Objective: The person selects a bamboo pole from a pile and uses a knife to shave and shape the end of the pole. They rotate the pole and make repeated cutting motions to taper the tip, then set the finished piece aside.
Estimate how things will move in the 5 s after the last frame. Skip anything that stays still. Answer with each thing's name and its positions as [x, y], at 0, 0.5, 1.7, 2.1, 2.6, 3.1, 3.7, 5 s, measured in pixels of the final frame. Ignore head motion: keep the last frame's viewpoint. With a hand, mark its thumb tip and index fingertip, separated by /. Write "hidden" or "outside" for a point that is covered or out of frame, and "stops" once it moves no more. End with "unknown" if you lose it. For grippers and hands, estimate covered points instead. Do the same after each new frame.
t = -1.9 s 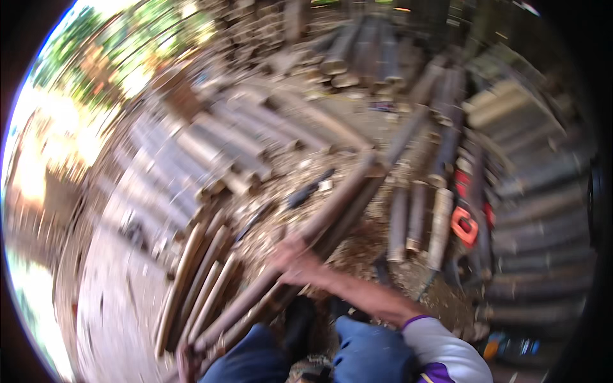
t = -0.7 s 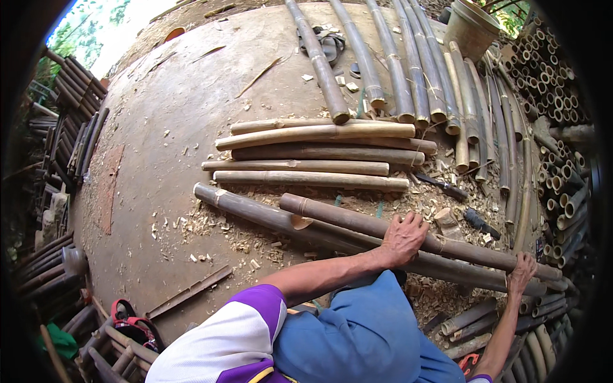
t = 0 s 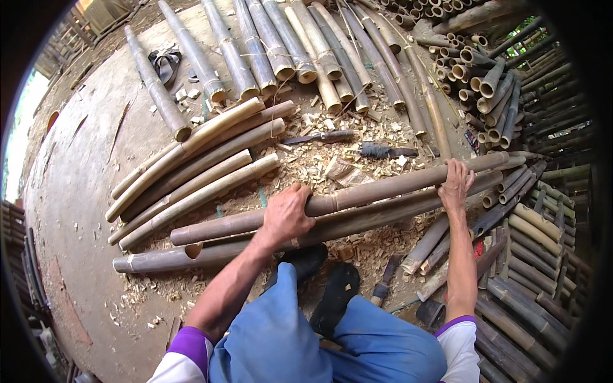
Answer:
long brown bamboo pole: [354, 196] [341, 198] [288, 202] [241, 219] [262, 211] [317, 191] [339, 182] [286, 211]
left hand: [313, 221]/[306, 199] [328, 216]/[316, 199] [222, 233]/[217, 208] [210, 246]/[195, 220] [187, 252]/[180, 230] [189, 247]/[179, 223] [217, 226]/[205, 205] [194, 238]/[187, 221]
right hand: [446, 184]/[448, 161] [435, 187]/[432, 163] [357, 202]/[353, 176] [328, 213]/[321, 186] [285, 211]/[289, 161] [321, 211]/[328, 181] [315, 211]/[329, 181] [337, 214]/[347, 187]

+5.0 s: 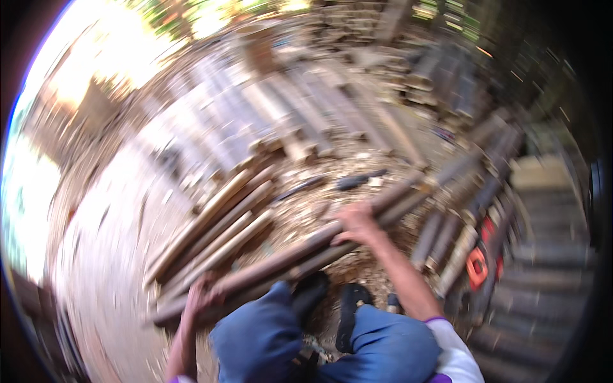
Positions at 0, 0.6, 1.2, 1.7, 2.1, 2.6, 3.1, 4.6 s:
long brown bamboo pole: [292, 254] [257, 277] [253, 278] [258, 272] [310, 239] [324, 179] [313, 153] [328, 203]
dark notched bamboo pole: [330, 253] [330, 253] [330, 253] [330, 253] [330, 253] [358, 240] [374, 231] [477, 161]
wooden support block: [336, 208] [336, 208] [336, 208] [336, 208] [336, 208] [336, 208] [336, 208] [368, 220]
left hand: [222, 290]/[214, 279] [225, 301]/[211, 287] [225, 298]/[211, 288] [227, 293]/[214, 282] [213, 295]/[206, 289] [216, 263]/[208, 260] [201, 250]/[196, 249] [239, 259]/[232, 267]
right hand: [335, 245]/[337, 221] [358, 238]/[352, 213] [360, 235]/[354, 211] [360, 237]/[354, 214] [314, 278]/[323, 269] [279, 277]/[274, 271] [368, 231]/[370, 224] [403, 233]/[407, 213]

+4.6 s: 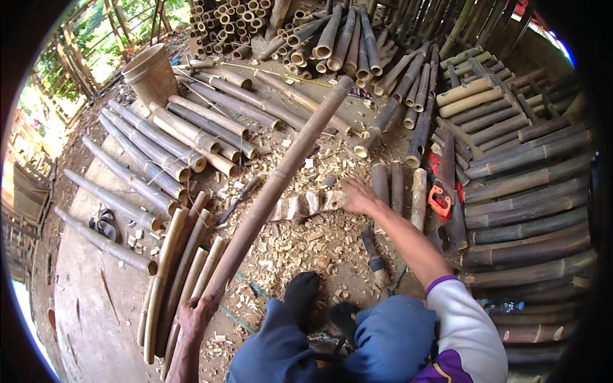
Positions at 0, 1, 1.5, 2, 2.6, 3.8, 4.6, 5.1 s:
long brown bamboo pole: [263, 206] [335, 183] [331, 202] [321, 197] [321, 207] [319, 213] [333, 215] [326, 204]
hand saw with orange handle: [444, 177] [444, 177] [450, 173] [467, 180] [342, 249] [349, 272] [351, 264] [342, 248]
wooden support block: [308, 204] [256, 232] stops
left hand: [208, 299]/[206, 308] [303, 216]/[289, 223] [301, 221]/[292, 233] [301, 217]/[290, 227] [307, 218]/[294, 229] [299, 236]/[295, 236] [302, 240]/[298, 238] [297, 230]/[295, 229]
right hand: [347, 201]/[343, 181] [409, 195]/[411, 191] [428, 203]/[432, 187] [470, 201]/[473, 189] [369, 277]/[366, 258] [377, 303]/[375, 285] [367, 290]/[368, 269] [369, 281]/[367, 265]

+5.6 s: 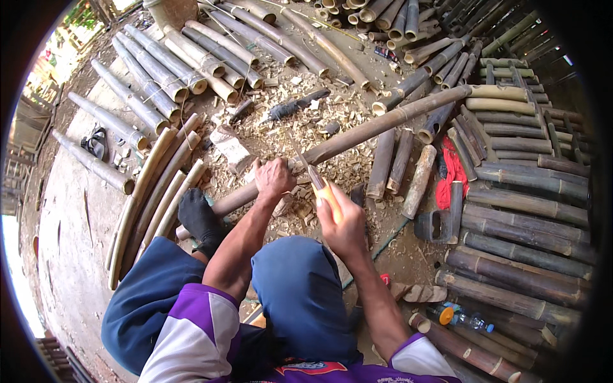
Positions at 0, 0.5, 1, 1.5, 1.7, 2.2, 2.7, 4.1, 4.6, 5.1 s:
long brown bamboo pole: [326, 151] [320, 154] [321, 156] [325, 155] [332, 150] [328, 149] [325, 148] [385, 120] stops
short brown bamboo offcut: hidden hidden hidden hidden hidden hidden hidden [230, 195] [242, 188] [230, 198]
hand saw with orange handle: [314, 177] [315, 206] [328, 231] [373, 239] [344, 180] [375, 211] [412, 245] [402, 202] [501, 269] [450, 259]
left hand: [289, 177]/[286, 170] [285, 180]/[282, 176] [285, 182]/[283, 178] [286, 181]/[282, 178] [284, 176]/[281, 170] [285, 182]/[280, 174] [285, 183]/[279, 175] [282, 182]/[275, 171] [191, 141]/[195, 115] [187, 234]/[182, 212]
right hand: [330, 210]/[331, 199] [339, 246]/[343, 226] [360, 281]/[365, 259] [359, 285]/[361, 264] [328, 234]/[332, 213] [340, 259]/[349, 236] [357, 287]/[366, 262] [344, 248]/[355, 222] [446, 272]/[463, 263] [414, 288]/[436, 274]

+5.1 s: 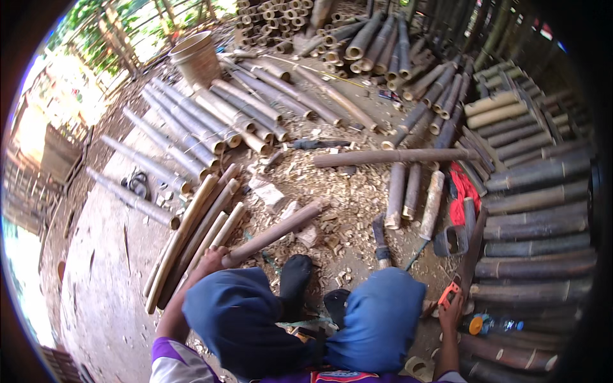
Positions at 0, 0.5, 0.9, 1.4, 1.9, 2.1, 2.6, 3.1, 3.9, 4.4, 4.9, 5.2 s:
long brown bamboo pole: [395, 156] [395, 156] [395, 156] [388, 160] [358, 136] [295, 143] [233, 203] [288, 264] stops
short brown bamboo offcut: [268, 237] [292, 229] [264, 129] hidden hidden hidden hidden hidden hidden hidden hidden hidden
hand saw with orange handle: [466, 263] [409, 207] stops
wooden support block: [284, 211] [284, 211] [284, 211] [282, 196] [279, 192] [279, 192] [297, 213] [342, 198] stops
pair of thin pale bamboo sticks: [216, 237] [216, 237] [216, 237] [216, 237] [216, 237] [216, 237] [216, 237] [216, 237] [219, 256] [186, 173] [174, 163] [174, 163]
pair of yellow and grey bamboo sticks: [188, 237] [188, 237] [188, 237] [188, 237] [188, 237] [188, 237] [188, 237] [188, 237] [188, 237] [188, 237] [188, 230] [201, 243]
left hand: [228, 269]/[223, 249] [260, 274]/[253, 266] [267, 152]/[270, 162] [315, 229]/[318, 223] [337, 256]/[340, 243] [311, 194]/[303, 180] [223, 193]/[226, 191] [269, 267]/[281, 273] [246, 263]/[238, 246] [190, 192]/[204, 176] [206, 228]/[188, 211] [225, 249]/[211, 230]
right hand: [442, 305]/[460, 287] [396, 288]/[399, 272] [362, 256]/[360, 241] [422, 166]/[417, 148] [403, 154]/[399, 135] [334, 154]/[322, 132] [309, 248]/[324, 218] [347, 246]/[368, 223] stops

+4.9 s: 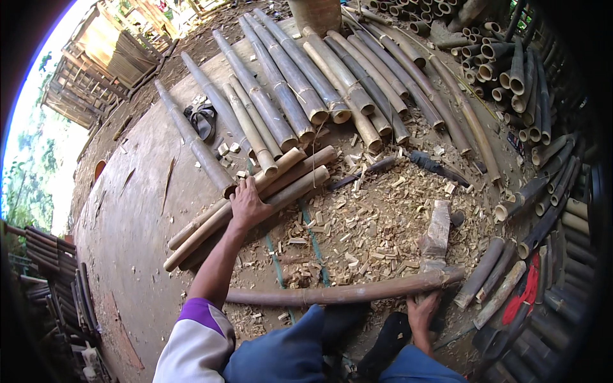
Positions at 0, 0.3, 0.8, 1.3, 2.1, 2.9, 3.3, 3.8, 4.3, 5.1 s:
long brown bamboo pole: [340, 294] [340, 294] [340, 294] [340, 294] [340, 294] [340, 294] [340, 294] [340, 294] [327, 254] [308, 247]
wooden support block: [435, 247] [435, 246] [433, 247] [434, 246] [434, 245] [431, 245] [435, 247] [434, 248] [406, 245] [353, 257]
pair of yellow and grey bamboo sticks: [244, 209] [255, 230] [264, 257] [287, 123] [271, 107] stops
pair of tan and brown bamboo sticks: [257, 191] [257, 191] [257, 191] [257, 191] [252, 199] [251, 128] [245, 136] stops
left hand: [267, 207]/[252, 178] [280, 239]/[272, 211] [288, 264]/[288, 235] [278, 120]/[301, 108] [272, 205]/[260, 178] [257, 128]/[275, 108] [288, 152]/[280, 129] [309, 212]/[293, 183] [308, 260]/[311, 251] [287, 248]/[291, 233]
right hand: [409, 294]/[434, 284] [411, 293]/[435, 284] [408, 294]/[436, 282] [407, 296]/[436, 282] [409, 293]/[435, 284] [410, 297]/[436, 284] [410, 294]/[436, 284] [408, 293]/[436, 281] [383, 300]/[412, 284] [498, 328]/[499, 326]

